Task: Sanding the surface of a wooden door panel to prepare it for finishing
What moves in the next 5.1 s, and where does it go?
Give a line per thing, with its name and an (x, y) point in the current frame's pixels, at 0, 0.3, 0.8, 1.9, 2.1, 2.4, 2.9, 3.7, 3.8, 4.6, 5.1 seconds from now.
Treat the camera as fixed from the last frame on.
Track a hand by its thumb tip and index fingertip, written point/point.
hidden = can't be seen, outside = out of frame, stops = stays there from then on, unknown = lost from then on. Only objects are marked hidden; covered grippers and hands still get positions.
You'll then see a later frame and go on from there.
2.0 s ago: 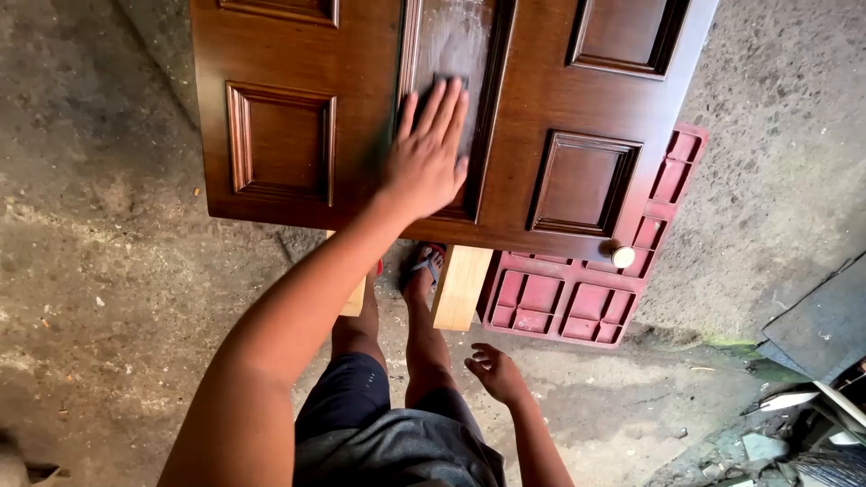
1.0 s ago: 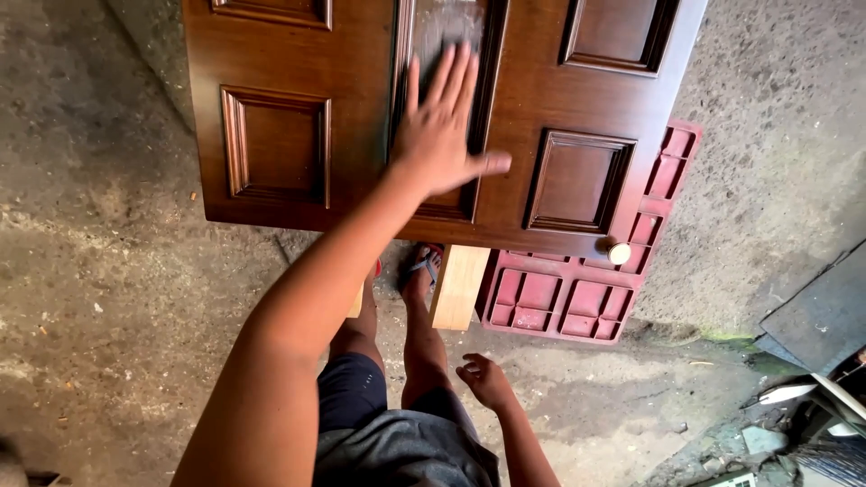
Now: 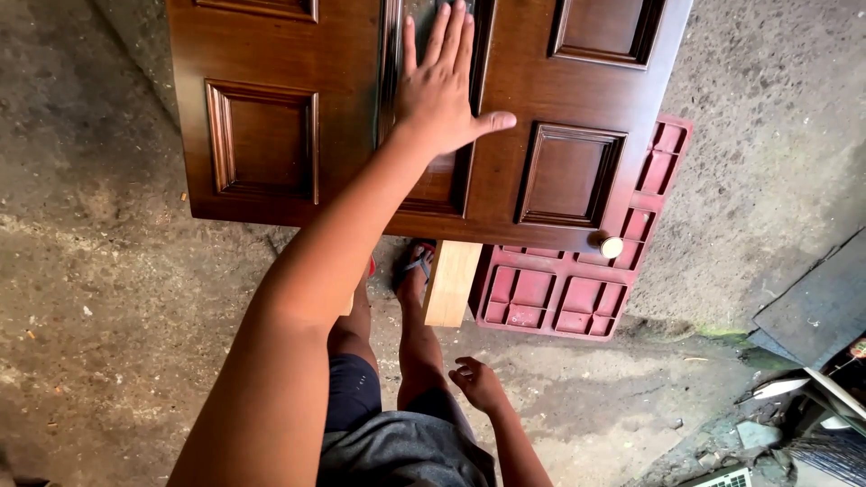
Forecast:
folded dark grey sandpaper: (444, 30) (444, 27) (437, 93) (438, 31) (441, 65) (445, 77) (430, 107) (418, 73) (421, 48) (420, 62) (414, 98)
left hand: (523, 123)/(471, 17) (521, 119)/(473, 14) (503, 178)/(462, 79) (521, 108)/(465, 13) (517, 138)/(468, 45) (508, 162)/(463, 65) (501, 177)/(451, 89) (500, 143)/(436, 56) (499, 126)/(437, 37) (494, 144)/(441, 47) (483, 172)/(434, 83)
right hand: (450, 372)/(455, 361) (451, 373)/(456, 362) (468, 368)/(474, 356) (467, 368)/(470, 361) (463, 367)/(467, 359) (464, 363)/(468, 356) (460, 362)/(463, 354) (463, 363)/(466, 355) (464, 363)/(467, 358) (455, 359)/(458, 352) (449, 366)/(452, 359)

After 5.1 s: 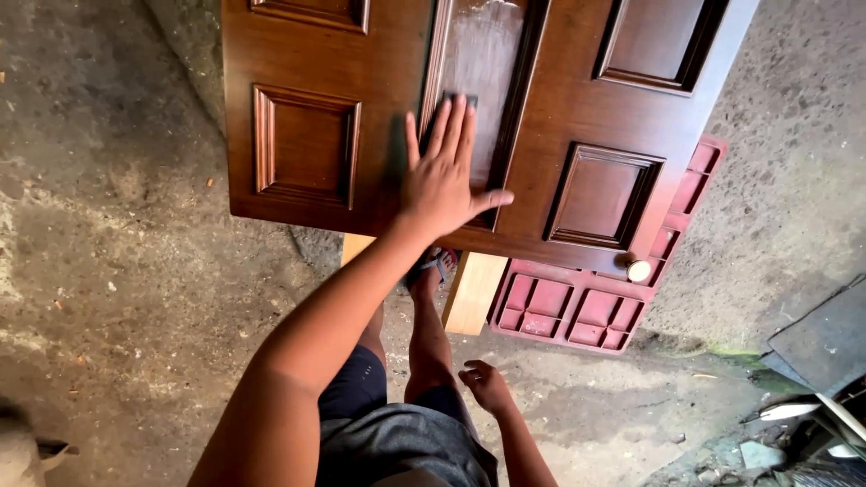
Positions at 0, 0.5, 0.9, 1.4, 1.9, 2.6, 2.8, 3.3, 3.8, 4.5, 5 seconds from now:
folded dark grey sandpaper: (453, 120) (458, 70) (463, 53) (459, 106) (463, 146) (502, 241) (513, 233) (548, 182) (552, 168) (558, 195) (514, 164)
left hand: (517, 199)/(473, 105) (529, 138)/(475, 49) (535, 126)/(477, 37) (526, 176)/(478, 86) (462, 179)/(494, 138) (475, 218)/(525, 197) (455, 120)/(478, 29) (466, 175)/(480, 81) (465, 175)/(482, 85) (435, 268)/(467, 189) (440, 253)/(444, 180)
right hand: (460, 373)/(464, 365) (463, 371)/(466, 364) (465, 372)/(468, 364) (463, 365)/(466, 357) (461, 378)/(467, 360) (496, 248)/(508, 233) (510, 247)/(530, 247) (542, 207)/(562, 148) (527, 184)/(554, 134) (528, 208)/(573, 161) (484, 191)/(510, 140)

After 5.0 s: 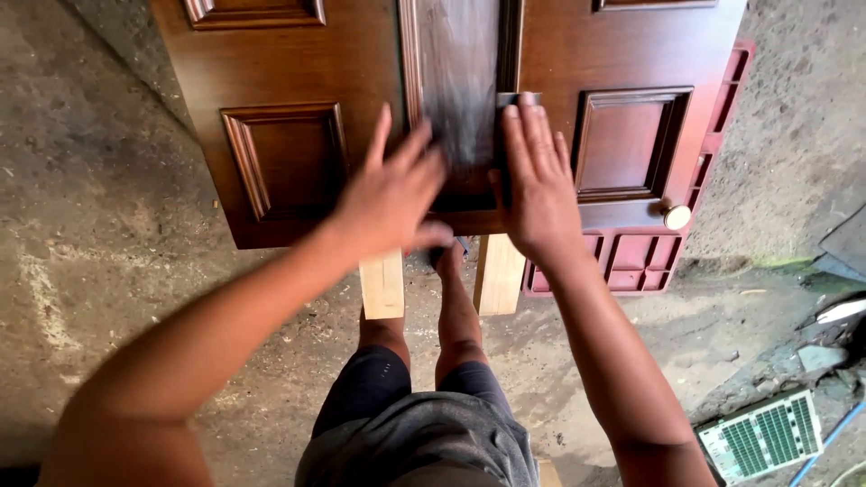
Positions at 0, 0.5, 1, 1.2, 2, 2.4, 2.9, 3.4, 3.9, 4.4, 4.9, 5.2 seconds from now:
folded dark grey sandpaper: (520, 135) (455, 54) (447, 79) (449, 15) (453, 37) (449, 36) (433, 34) (431, 75) (436, 27) (438, 24) (438, 78) (446, 65)
left hand: (458, 246)/(446, 165) (402, 372)/(395, 337) (401, 340)/(365, 307) (398, 340)/(366, 310) (395, 348)/(366, 324) (395, 350)/(367, 326) (390, 348)/(361, 326) (394, 346)/(366, 328) (391, 345)/(366, 330) (394, 342)/(368, 328) (393, 341)/(367, 325) (395, 343)/(375, 333)
right hand: (492, 171)/(510, 110) (415, 90)/(431, 25) (448, 121)/(431, 52) (439, 56)/outside (425, 68)/(433, 10) (377, 124)/(433, 8) (365, 128)/(419, 4) (378, 156)/(418, 55) (366, 107)/outside (367, 102)/outside (385, 156)/(426, 58) (375, 127)/(428, 34)

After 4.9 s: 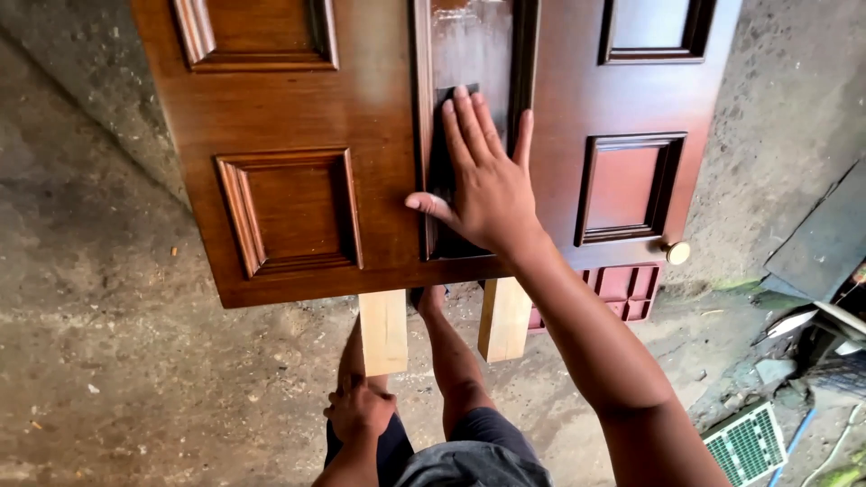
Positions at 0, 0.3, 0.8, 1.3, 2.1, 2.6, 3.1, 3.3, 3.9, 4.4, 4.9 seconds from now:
folded dark grey sandpaper: (460, 124) (467, 112) (483, 129) (496, 82) (497, 62) (497, 59) (492, 49) (486, 105) (466, 70) (457, 119) (461, 85)
right hand: (404, 203)/(446, 105) (395, 174)/(444, 82) (418, 208)/(470, 112) (419, 148)/(475, 55) (426, 119)/(477, 30) (425, 121)/(484, 29) (422, 109)/(480, 19) (422, 169)/(470, 79) (398, 136)/(452, 40) (397, 196)/(443, 102) (393, 151)/(445, 55)

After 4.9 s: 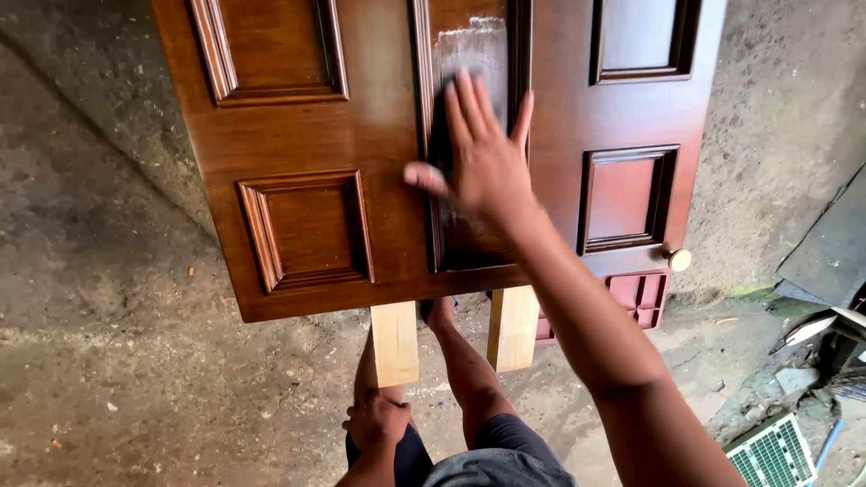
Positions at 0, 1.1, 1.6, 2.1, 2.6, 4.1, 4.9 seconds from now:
folded dark grey sandpaper: (464, 111) (464, 165) (450, 257) (202, 423) (437, 182) (454, 116) (460, 66)
left hand: (407, 403)/(377, 397) (432, 455)/(408, 402) (444, 311)/(368, 224) (209, 450)/(141, 466) (423, 201)/(413, 203) (508, 153)/(477, 91) (517, 107)/(483, 44)
right hand: (402, 174)/(448, 84) (462, 201)/(461, 151) (473, 246)/(457, 216) (226, 485)/(197, 350) (587, 342)/(573, 301) (514, 425)/(517, 411) (470, 398)/(495, 367)

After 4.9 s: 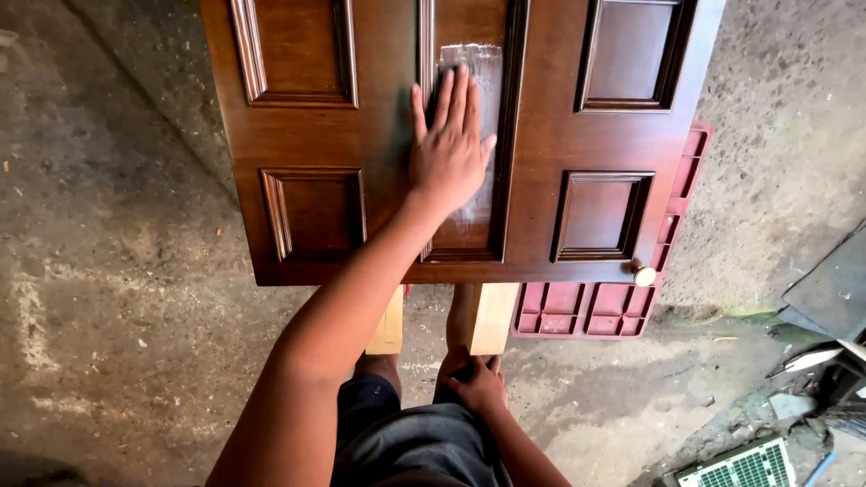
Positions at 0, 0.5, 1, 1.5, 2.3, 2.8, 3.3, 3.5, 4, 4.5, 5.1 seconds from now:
folded dark grey sandpaper: (453, 95) (449, 143) (452, 87) (451, 157) (450, 142) (455, 75) (454, 129) (447, 88) (451, 144) (449, 140) (454, 127)
left hand: (500, 134)/(475, 77) (508, 202)/(461, 131) (528, 147)/(465, 70) (523, 221)/(468, 142) (520, 197)/(465, 122) (528, 135)/(472, 58) (520, 187)/(457, 114) (523, 140)/(455, 67) (523, 207)/(466, 129) (516, 201)/(466, 125) (524, 193)/(474, 112)
right hand: (445, 379)/(473, 355) (456, 369)/(479, 359) (459, 367)/(482, 359) (459, 364)/(483, 362) (463, 360)/(491, 375) (468, 360)/(491, 348) stops

